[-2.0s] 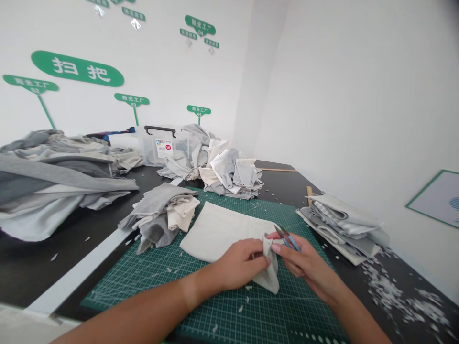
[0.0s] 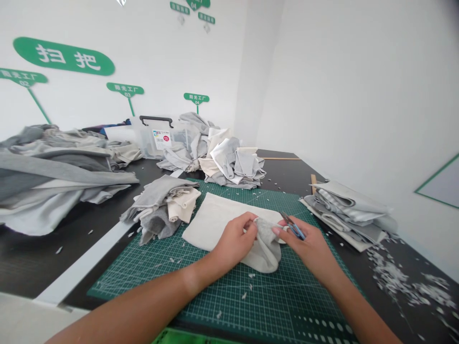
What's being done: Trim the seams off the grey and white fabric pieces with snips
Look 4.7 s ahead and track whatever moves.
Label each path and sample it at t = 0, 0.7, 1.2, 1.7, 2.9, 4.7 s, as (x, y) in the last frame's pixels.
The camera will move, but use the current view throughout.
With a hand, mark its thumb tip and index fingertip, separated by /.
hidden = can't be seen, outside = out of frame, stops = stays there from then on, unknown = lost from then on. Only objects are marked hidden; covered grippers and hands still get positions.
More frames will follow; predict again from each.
white fabric piece: (226, 222) (225, 220) (226, 221) (226, 222) (227, 221) (262, 252)
blue-handled thread snips: (293, 226) (295, 224) (285, 232) (284, 234) (284, 236) (307, 236)
left hand: (257, 224)/(262, 228) (262, 223)/(264, 226) (268, 227)/(272, 230) (267, 228)/(270, 231) (270, 232)/(272, 236) (203, 211)/(205, 206)
right hand: (276, 229)/(280, 232) (282, 224)/(282, 224) (278, 230)/(274, 228) (275, 234)/(278, 237) (275, 234)/(276, 241) (298, 240)/(305, 249)

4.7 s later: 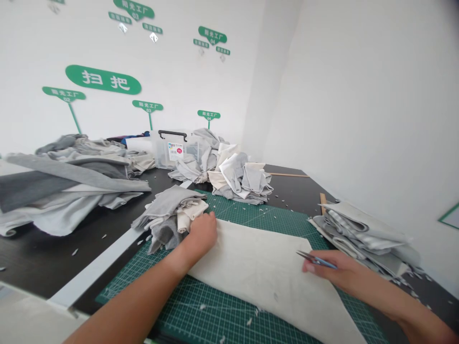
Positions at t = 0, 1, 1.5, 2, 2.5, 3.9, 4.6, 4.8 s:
white fabric piece: (269, 274) (258, 269) (255, 265) (259, 264) (262, 267) (261, 259) (263, 266) (262, 268)
blue-handled thread snips: (317, 260) (243, 217) (248, 213) (246, 215) (249, 214) (250, 213) stops
left hand: (211, 224)/(212, 220) (231, 213)/(232, 216) (230, 218)/(232, 219) (229, 214)/(235, 205) (237, 220)/(240, 218) (239, 221)/(236, 229) stops
right hand: (307, 264)/(314, 275) (236, 217)/(239, 222) (241, 220)/(246, 220) (244, 212)/(251, 222) (242, 218)/(241, 221) (242, 217)/(242, 218) stops

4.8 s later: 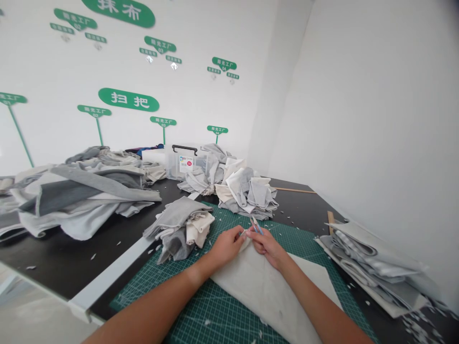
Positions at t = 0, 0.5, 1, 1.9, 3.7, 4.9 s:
white fabric piece: (267, 287) (267, 285) (268, 288) (265, 286) (264, 289) (276, 279)
blue-handled thread snips: (257, 226) (257, 226) (255, 225) (253, 237) (247, 234) hidden
left hand: (245, 236)/(243, 241) (243, 228)/(245, 233) (245, 231)/(244, 233) (245, 227)/(246, 234) (243, 230)/(244, 235) (234, 234)/(236, 233)

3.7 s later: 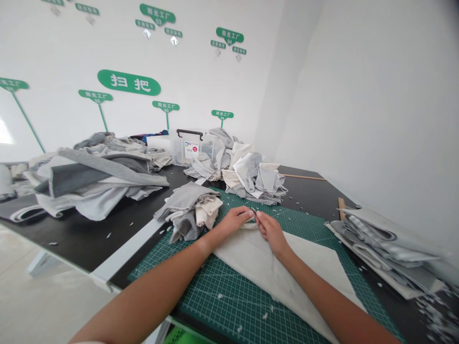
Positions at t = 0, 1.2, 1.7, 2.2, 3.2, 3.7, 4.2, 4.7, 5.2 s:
white fabric piece: (276, 269) (287, 261) (291, 258) (293, 257) (295, 258) (297, 258) (294, 257) (302, 254) (302, 254)
blue-handled thread snips: (257, 218) hidden (310, 210) (314, 209) (317, 214) (316, 215) (297, 203) (265, 217) (267, 215)
left hand: (254, 213)/(255, 219) (244, 218)/(245, 217) (252, 212)/(248, 213) (251, 214)/(250, 214) (250, 213)/(245, 213) (251, 212)/(249, 210) (251, 210)/(251, 211) (254, 213)/(253, 214) (252, 213)/(253, 216)

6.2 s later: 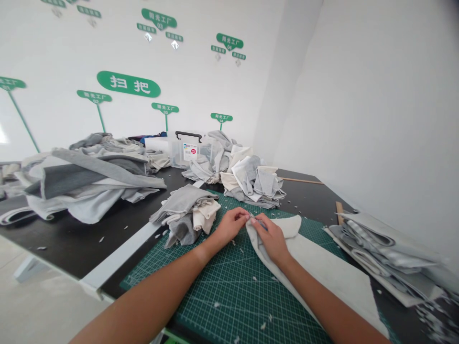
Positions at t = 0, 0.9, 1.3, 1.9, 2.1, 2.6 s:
blue-handled thread snips: (260, 222) (258, 222) (258, 222) (261, 221) (265, 223) (281, 224)
right hand: (255, 220)/(252, 224) (254, 221)/(252, 227) (256, 219)/(255, 228) (254, 222)/(254, 225) (262, 225)/(258, 225) (281, 226)/(278, 223)

